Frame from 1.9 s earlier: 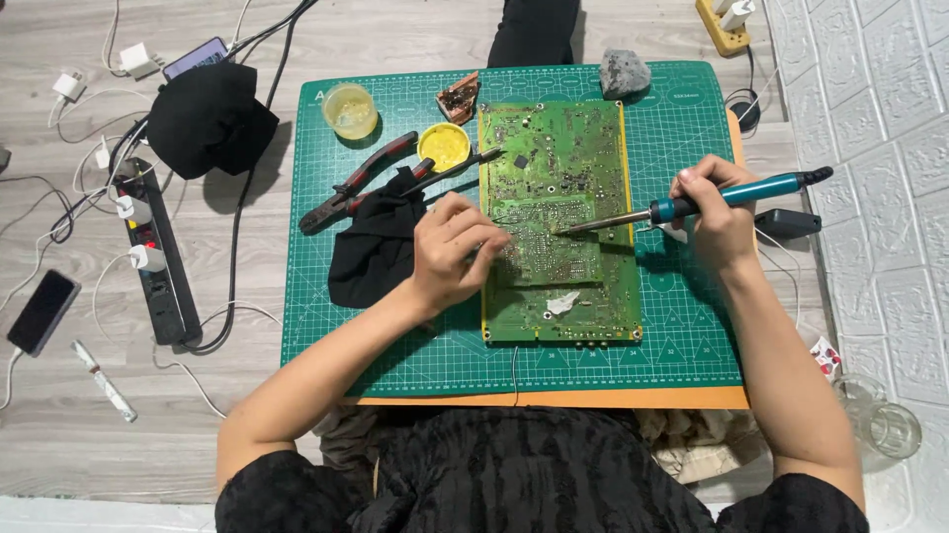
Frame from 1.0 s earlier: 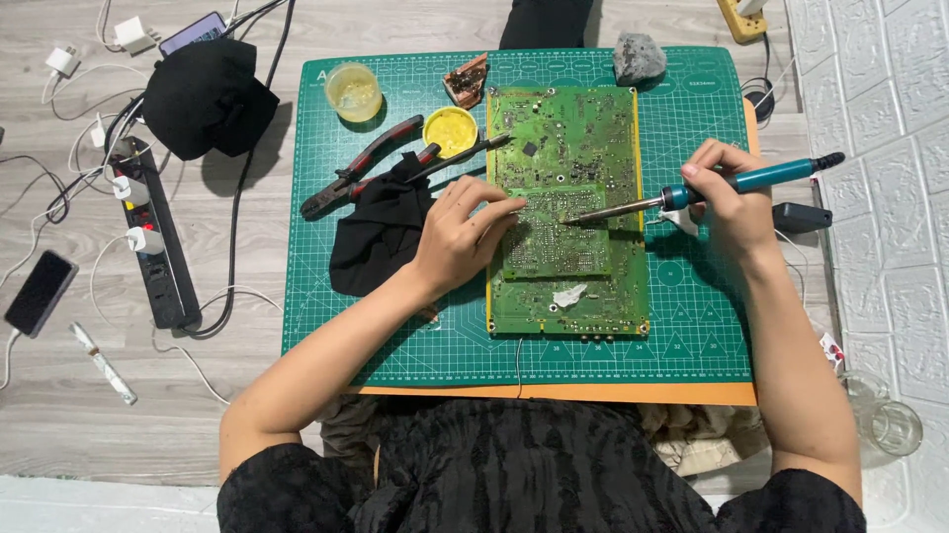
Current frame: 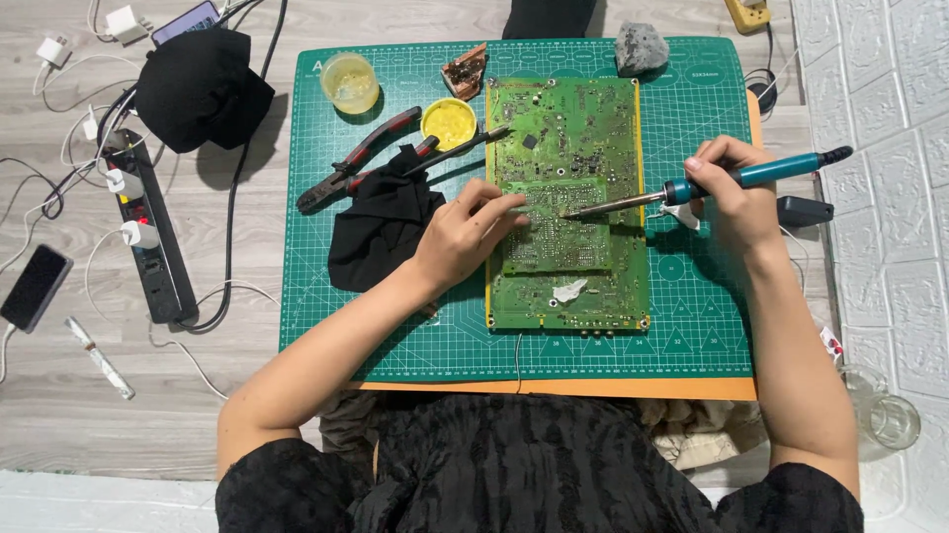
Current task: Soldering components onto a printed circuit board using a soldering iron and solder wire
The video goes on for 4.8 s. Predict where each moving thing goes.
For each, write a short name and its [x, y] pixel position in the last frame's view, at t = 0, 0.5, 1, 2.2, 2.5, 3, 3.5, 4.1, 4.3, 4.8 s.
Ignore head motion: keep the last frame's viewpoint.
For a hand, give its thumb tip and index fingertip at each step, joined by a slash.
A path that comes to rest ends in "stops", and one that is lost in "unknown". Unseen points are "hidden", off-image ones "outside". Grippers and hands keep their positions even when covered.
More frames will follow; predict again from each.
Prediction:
left hand: [520, 214]/[520, 197] [514, 214]/[521, 198] [521, 225]/[512, 223] [523, 225]/[518, 213] [507, 209]/[515, 188] [510, 210]/[507, 195] [502, 209]/[508, 191] [503, 200]/[508, 193] [506, 201]/[512, 192] [507, 215]/[515, 205]

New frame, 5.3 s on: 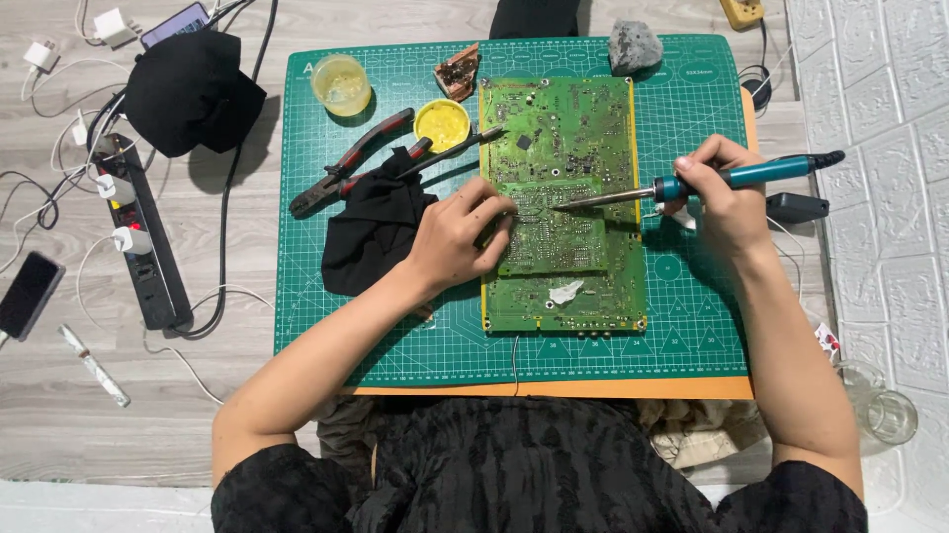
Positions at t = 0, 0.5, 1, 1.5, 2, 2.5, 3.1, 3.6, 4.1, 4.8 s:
short piece of solder wire: [516, 216] [514, 221] [522, 219] [522, 218] [512, 212] [507, 206] [514, 202] [511, 203] [506, 198] [509, 206]
left hand: [508, 215]/[514, 208] [500, 220]/[509, 213] [506, 220]/[513, 214] [505, 218]/[511, 211] [498, 212]/[507, 211] [497, 205]/[507, 199] stops
right hand: [680, 162]/[687, 181] [678, 160]/[685, 179] [676, 163]/[684, 183] [675, 159]/[684, 181] [677, 157]/[685, 177] [679, 159]/[681, 176] [672, 162]/[677, 178] [667, 166]/[673, 178] [657, 175]/[666, 183] [659, 175]/[667, 186]

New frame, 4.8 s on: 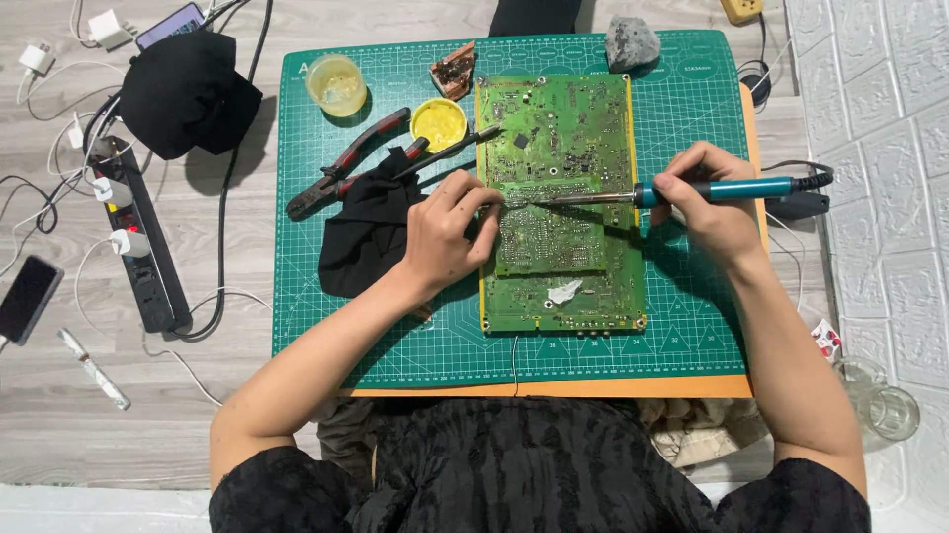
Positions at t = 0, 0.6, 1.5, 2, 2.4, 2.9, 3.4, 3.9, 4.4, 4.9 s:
teal-handled soldering iron: [679, 192] [683, 184] [685, 184] [687, 185] [685, 185] [686, 186] [687, 187] [686, 187] [686, 188] [697, 181]
right hand: [657, 176]/[665, 186] [667, 166]/[673, 178] [668, 161]/[671, 178] [669, 164]/[675, 178] [663, 169]/[670, 180] [665, 169]/[671, 179] [666, 169]/[673, 179] [663, 174]/[672, 184] [666, 174]/[672, 182] [677, 159]/[683, 173]

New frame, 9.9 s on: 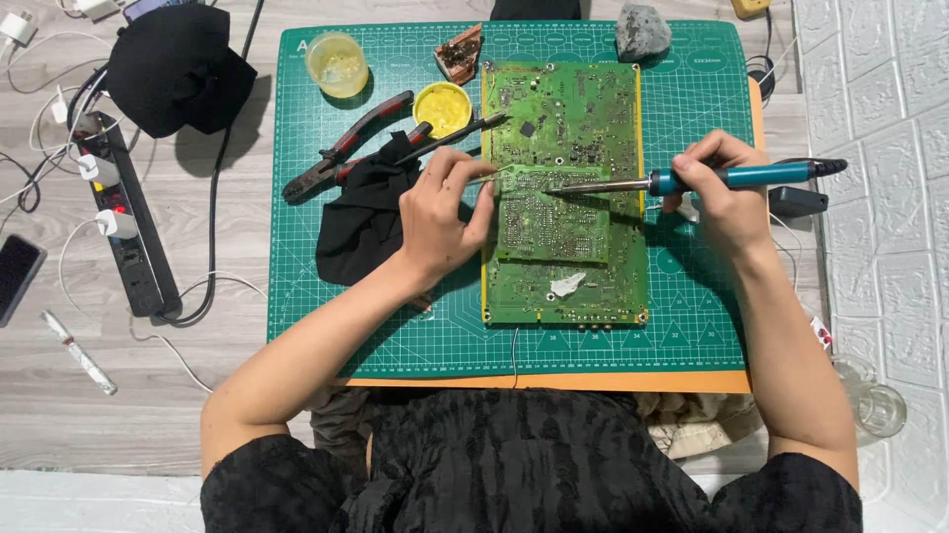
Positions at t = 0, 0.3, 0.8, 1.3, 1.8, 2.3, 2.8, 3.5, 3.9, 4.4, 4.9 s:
teal-handled soldering iron: [694, 179] [693, 181] [697, 181] [700, 177] [699, 178] [699, 179] [676, 190] [681, 186] [680, 188] [686, 184] [687, 184]
right hand: [677, 158]/[686, 173] [675, 158]/[684, 175] [678, 157]/[685, 173] [684, 161]/[694, 169] [683, 163]/[694, 170] [683, 164]/[695, 173] [669, 170]/[666, 186] [672, 162]/[668, 176] [671, 166]/[668, 182] [675, 163]/[674, 179] [677, 164]/[675, 180]

